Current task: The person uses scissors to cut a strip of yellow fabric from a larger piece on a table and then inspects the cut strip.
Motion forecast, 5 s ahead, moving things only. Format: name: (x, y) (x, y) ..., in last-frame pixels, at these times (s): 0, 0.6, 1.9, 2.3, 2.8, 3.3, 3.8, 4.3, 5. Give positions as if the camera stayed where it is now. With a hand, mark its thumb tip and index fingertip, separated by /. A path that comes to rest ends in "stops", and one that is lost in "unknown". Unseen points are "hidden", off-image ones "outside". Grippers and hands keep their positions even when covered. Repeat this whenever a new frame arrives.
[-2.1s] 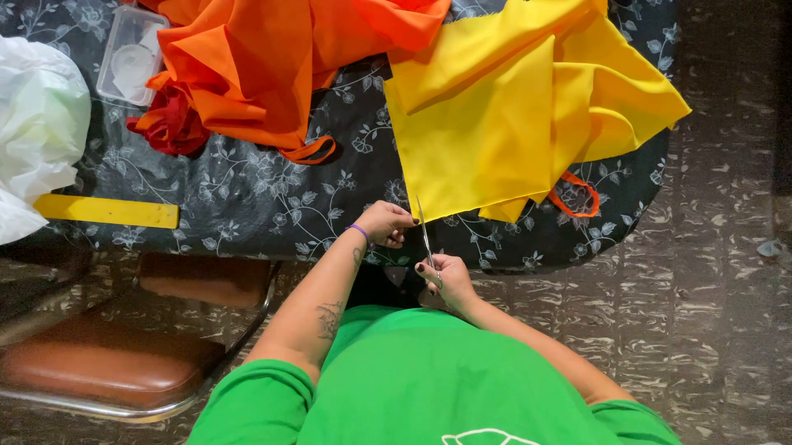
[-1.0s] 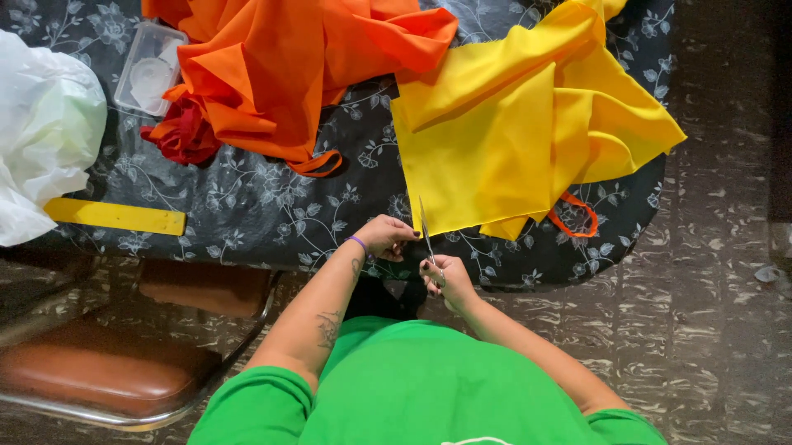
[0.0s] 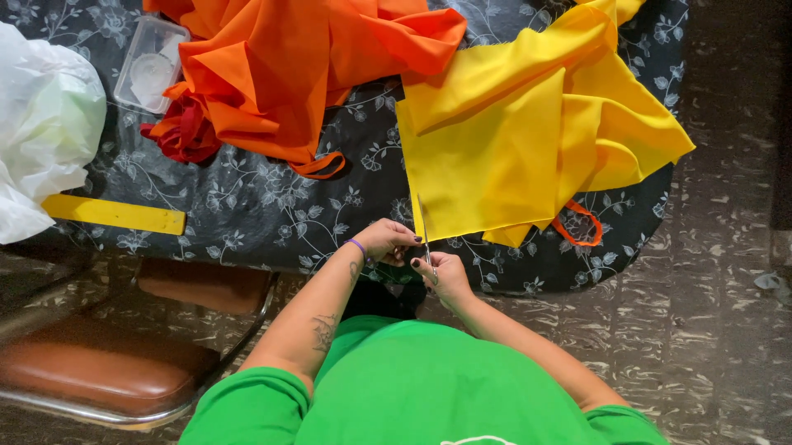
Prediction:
metal scissors: (427, 245) (427, 222) (425, 212) (423, 199) (421, 200) (422, 190) (420, 177) (418, 179) (416, 173)
thin yellow fabric strip: hidden (418, 216) (416, 206) (413, 194) (413, 188) (410, 184) (404, 174) (398, 166) (395, 178)
right hand: (411, 256)/(419, 267) (415, 230)/(417, 248) (417, 225)/(421, 239) (413, 209)/(417, 225) (410, 213)/(416, 225) (413, 199)/(417, 217) (407, 183)/(416, 205) (400, 191)/(411, 206) (398, 180)/(411, 200)

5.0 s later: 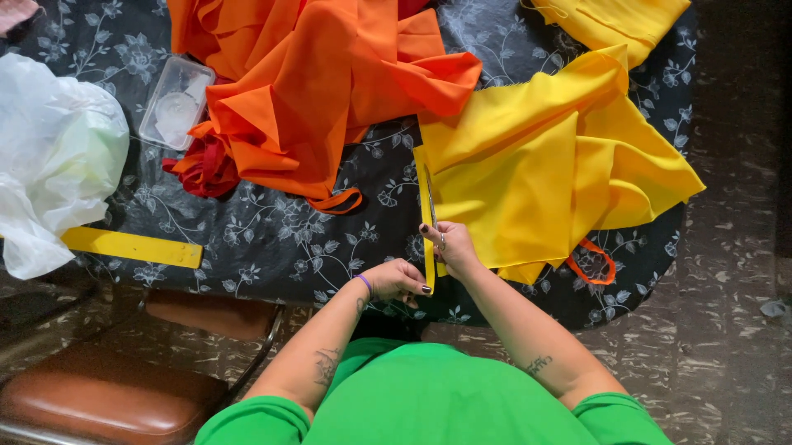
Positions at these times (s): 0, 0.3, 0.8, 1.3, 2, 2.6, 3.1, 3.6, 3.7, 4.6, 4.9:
metal scissors: (433, 214) (432, 216) (452, 254) (469, 240) (500, 264) (493, 252) (489, 265) (469, 267) (465, 263) (444, 240) (444, 241)
thin yellow fabric strip: (427, 241) (428, 248) (435, 212) (435, 212) (435, 212) (435, 212) (448, 271) (464, 289) (465, 288) (464, 263) (458, 257)
left hand: (430, 294)/(432, 288) (430, 295)/(432, 288) (408, 245)/(411, 241) (444, 154)/(443, 153) (413, 156)/(410, 149) (403, 157)/(399, 130) (445, 225)/(438, 222) (440, 253)/(441, 256) (440, 259)/(440, 262) (448, 275)/(446, 284) (448, 274)/(443, 282)
right hand: (416, 221)/(428, 240) (415, 228)/(425, 241) (439, 277)/(454, 282) (476, 259)/(484, 247) (491, 292)/(508, 275) (478, 283)/(496, 264) (482, 296)/(483, 285) (472, 288)/(472, 290) (466, 284)/(467, 288) (436, 256)/(444, 265) (435, 258)/(444, 265)

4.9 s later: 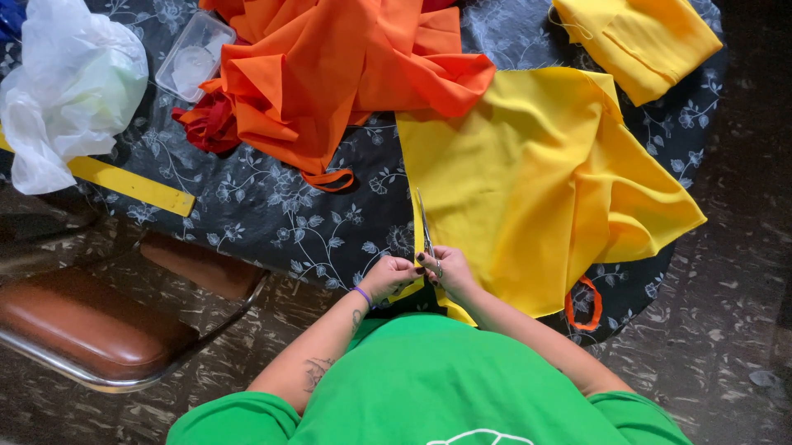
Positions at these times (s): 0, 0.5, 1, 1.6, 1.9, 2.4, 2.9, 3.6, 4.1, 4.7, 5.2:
metal scissors: (427, 237) (425, 237) (423, 217) (423, 215) (422, 217) (422, 218) (424, 206) (423, 209) (422, 209) (419, 195) (418, 196)
thin yellow fabric strip: (418, 247) (413, 244) (406, 246) (406, 242) (405, 242) (405, 246) (407, 240) (393, 245) (388, 248) (384, 242) (391, 241)
left hand: (424, 270)/(417, 277) (422, 272)/(415, 277) (420, 276)/(414, 279) (420, 278)/(415, 280) (422, 277)/(415, 280) (421, 277)/(415, 280) (423, 290)/(419, 290) (423, 293)/(417, 295) (423, 295)/(417, 296) (423, 302)/(416, 302) (423, 305)/(421, 304)
right hand: (415, 252)/(423, 261) (413, 252)/(423, 262) (407, 228)/(418, 243) (406, 226)/(418, 242) (404, 227)/(417, 242) (404, 230)/(418, 243) (409, 215)/(420, 233) (407, 221)/(421, 235) (407, 222)/(420, 233) (407, 203)/(415, 218) (402, 208)/(416, 222)

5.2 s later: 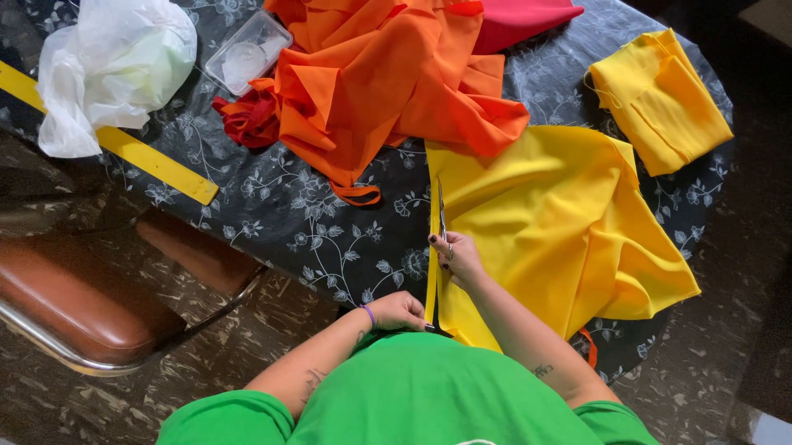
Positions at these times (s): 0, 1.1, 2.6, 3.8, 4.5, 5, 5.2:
metal scissors: (443, 222) (446, 211) (443, 188) (604, 267) (644, 281) (628, 216) (658, 166)
yellow fabric piece: (551, 232) (554, 236) (554, 234) (544, 248) (486, 191) (403, 36) (403, 40)
thin yellow fabric strip: (433, 266) (435, 265) (436, 255) (393, 167) (394, 174) stops
left hand: (427, 328)/(424, 328) (428, 332)/(420, 333) (431, 337)/(425, 337) (409, 205)/(389, 175) (509, 174)/(505, 128) (413, 124)/(413, 78) (422, 155)/(418, 112)
right hand: (425, 232)/(436, 247) (430, 223)/(443, 236) (430, 192)/(437, 207) (576, 294)/(595, 297) (580, 313)/(608, 306) (591, 238)/(610, 228) (632, 194)/(647, 193)

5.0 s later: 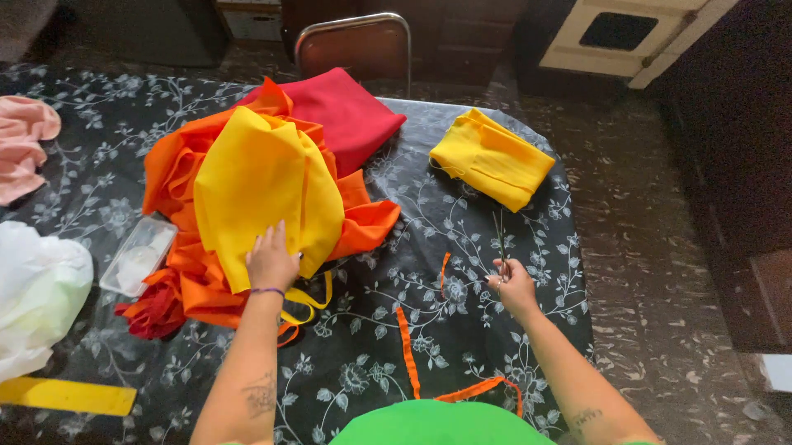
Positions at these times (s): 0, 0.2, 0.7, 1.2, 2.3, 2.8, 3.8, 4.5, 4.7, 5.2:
metal scissors: (502, 252) (505, 205) (503, 179) (523, 212) (492, 345) (513, 310) (565, 223) (606, 322) (492, 339) (461, 347)
long yellow fabric piece: (491, 159) (491, 159) (490, 162) (480, 201) (465, 296) (446, 302) (463, 272) (469, 266) (451, 268) (451, 275)
left hand: (297, 254)/(282, 220) (318, 273)/(301, 240) (351, 301)/(344, 274) (438, 304)/(436, 270) (475, 324)/(477, 294) (432, 366)/(441, 322) (519, 245)/(530, 217) (350, 195)/(342, 186) (332, 255)/(313, 242) (397, 362)/(379, 360)
right hand: (485, 282)/(496, 267) (500, 233)/(509, 228) (511, 203)/(511, 197) (489, 238)/(505, 232) (495, 324)/(476, 349) (494, 297)/(471, 305) (583, 312)/(557, 305) (572, 374)/(562, 311) (478, 383)/(467, 335) (452, 373)/(438, 345)

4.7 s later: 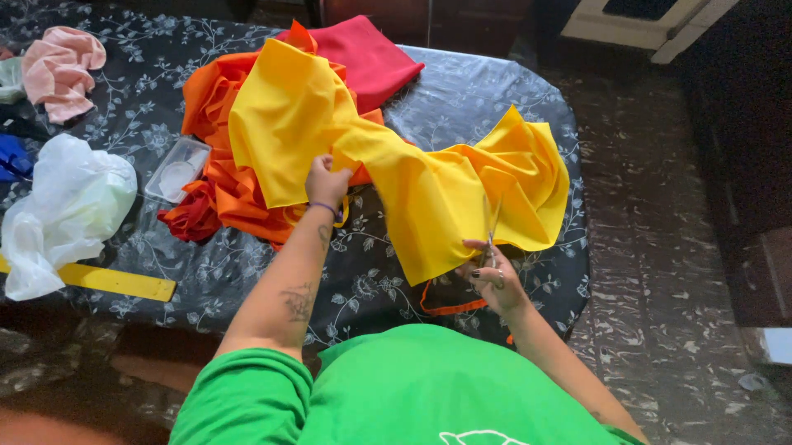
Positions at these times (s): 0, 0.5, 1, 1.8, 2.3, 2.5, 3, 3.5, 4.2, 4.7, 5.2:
metal scissors: (491, 241) (463, 244) (474, 284) (405, 337) (386, 322) stops
long yellow fabric piece: (458, 192) (456, 188) (457, 199) (452, 201) stops
left hand: (350, 173)/(334, 161) (405, 267)/(388, 275) (400, 297)/(396, 292) (377, 296)/(376, 293) stops
right hand: (476, 277)/(469, 241) (453, 264)/(442, 244) (456, 304)/(457, 295) (398, 352)/(397, 356) (374, 332)/(376, 337) (375, 332)/(376, 336) (377, 331)/(376, 334) (377, 327)/(377, 329) (378, 329)/(380, 335) (378, 332)/(381, 340) (374, 336)/(379, 339)

